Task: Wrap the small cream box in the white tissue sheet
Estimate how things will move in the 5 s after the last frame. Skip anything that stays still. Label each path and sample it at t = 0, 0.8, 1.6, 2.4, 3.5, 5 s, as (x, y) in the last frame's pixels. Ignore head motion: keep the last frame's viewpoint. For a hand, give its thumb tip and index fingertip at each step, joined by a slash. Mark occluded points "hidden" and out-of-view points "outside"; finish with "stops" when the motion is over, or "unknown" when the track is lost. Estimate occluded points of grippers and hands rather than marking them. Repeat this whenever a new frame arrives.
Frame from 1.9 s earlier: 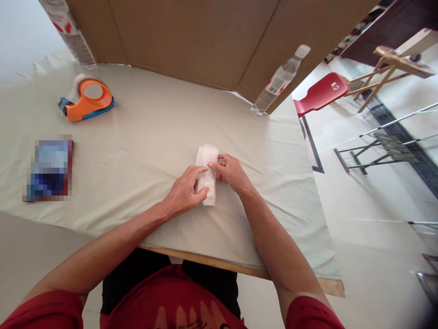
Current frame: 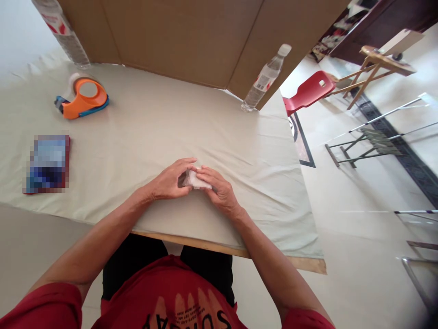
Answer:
left hand: (187, 185)/(197, 171) (194, 179)/(193, 168) (198, 177)/(193, 172) (196, 178)/(194, 169) (198, 182)/(194, 157) (192, 176)/(194, 164)
right hand: (201, 184)/(193, 176) (212, 163)/(212, 155) (208, 161)/(207, 156) (201, 160)/(203, 165) (197, 169)/(196, 164) (191, 190)/(190, 175)

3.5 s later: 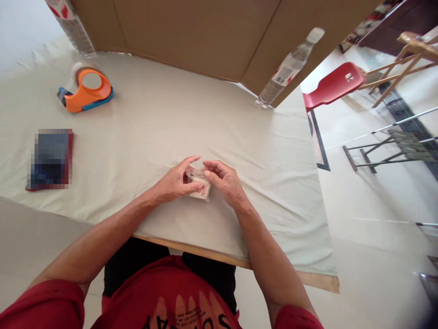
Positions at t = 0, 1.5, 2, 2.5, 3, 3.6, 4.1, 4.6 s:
small cream box with red logo: (199, 186) (199, 186) (202, 179) (202, 179) (202, 180) (202, 177) (199, 179) (198, 184)
white tissue sheet: (199, 185) (199, 185) (203, 179) (202, 179) (202, 180) (201, 175) (199, 178) (199, 184)
left hand: (204, 186)/(200, 157) (197, 179)/(200, 166) (195, 174)/(195, 157) (196, 176)/(195, 155) (198, 177)/(196, 153) (200, 181)/(197, 149) (197, 189)/(202, 154) (199, 193)/(204, 159)
right hand: (203, 172)/(202, 165) (196, 194)/(196, 177) (198, 190)/(202, 167) (198, 193)/(207, 158) (198, 191)/(205, 159) (202, 183)/(202, 162) (213, 179)/(209, 173) (210, 179)/(204, 182)

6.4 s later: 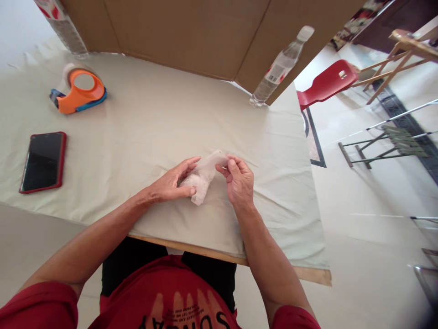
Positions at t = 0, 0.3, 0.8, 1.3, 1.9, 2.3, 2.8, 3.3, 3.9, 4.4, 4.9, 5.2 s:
small cream box with red logo: (193, 186) (194, 185) (197, 187) (194, 182) (194, 179) (195, 176) stops
white tissue sheet: (204, 177) (203, 172) (201, 173) (201, 170) (199, 163) (199, 161) (198, 161) (198, 163) (197, 158) (198, 162) (196, 171) (195, 170)
left hand: (196, 192)/(200, 159) (196, 181)/(199, 168) (193, 174)/(194, 157) (187, 172)/(188, 168) (177, 156)/(172, 161) (174, 155)/(171, 156) (175, 161)/(178, 155) unknown
right hand: (230, 158)/(226, 158) (232, 160)/(235, 152) (215, 171)/(215, 176) (216, 167)/(216, 171) (224, 163)/(223, 164) (225, 163)/(225, 161) (224, 164)/(228, 160) (218, 165)/(216, 154) (220, 165)/(220, 153) (223, 163)/(220, 155) (220, 166)/(216, 162) (220, 166)/(216, 158)

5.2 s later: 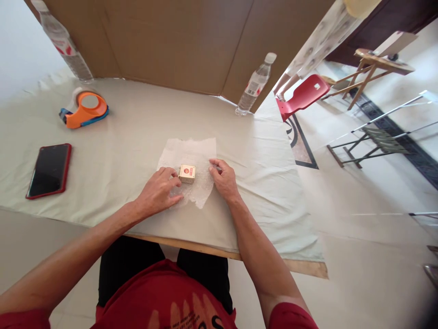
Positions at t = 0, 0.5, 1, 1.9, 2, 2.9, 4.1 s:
small cream box with red logo: (187, 174) (187, 174) (190, 171) (235, 170) (235, 170) (235, 170) (191, 172)
left hand: (179, 194)/(179, 188) (181, 200)/(180, 189) (185, 204)/(183, 190) (188, 204)/(185, 190) (188, 205)/(185, 190) (185, 188)/(184, 167) (178, 186)/(182, 159)
right hand: (210, 168)/(207, 161) (209, 172)/(204, 163) (195, 177)/(191, 163) (205, 183)/(199, 169) (197, 185)/(192, 169) (194, 188)/(196, 170) (187, 178)/(185, 163)

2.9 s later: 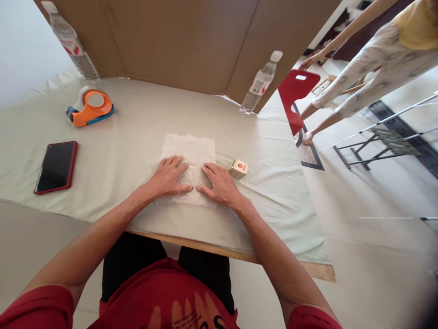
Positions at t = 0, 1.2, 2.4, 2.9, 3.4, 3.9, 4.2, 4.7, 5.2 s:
small cream box with red logo: (239, 169) (194, 170) (190, 171) stops
white tissue sheet: (187, 170) (188, 170) (188, 170) (188, 170) (188, 170) (188, 170) (188, 168) (188, 160) (191, 161)
left hand: (189, 186)/(187, 166) (182, 184)/(185, 158) (173, 178)/(183, 159) (173, 177)/(184, 159) (172, 177)/(184, 161) (172, 173)/(183, 161) (179, 180)/(183, 165) (186, 175)/(183, 177) (185, 172)/(181, 175)
right hand: (198, 187)/(199, 169) (191, 177)/(189, 162) (192, 179)/(189, 162) (191, 179)/(190, 161) (191, 179)/(190, 161) (193, 200)/(189, 185) (195, 191)/(192, 194) (198, 168)/(197, 173) (193, 174)/(192, 171)

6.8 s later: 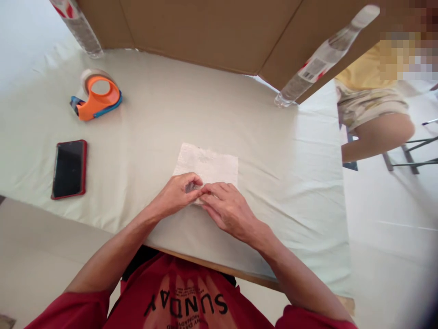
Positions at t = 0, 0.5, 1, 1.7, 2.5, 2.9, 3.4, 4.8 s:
small cream box with red logo: (198, 196) (187, 194) (187, 195) (196, 196) (207, 198) stops
white tissue sheet: (206, 175) (205, 175) (205, 174) (217, 174) (216, 182) (215, 179) (214, 174) (208, 174)
left hand: (200, 190)/(200, 187) (173, 192)/(175, 183) (178, 190)/(170, 187) (201, 198)/(201, 200) (199, 197)/(205, 193) (200, 197)/(207, 194) (203, 196)/(206, 196) (201, 195)/(211, 180)
right hand: (207, 203)/(201, 201) (196, 201)/(194, 194) (196, 199)/(194, 194) (205, 209)/(197, 193) (237, 206)/(239, 197) (223, 198)/(234, 182) (216, 193)/(227, 172) (218, 184)/(211, 169)

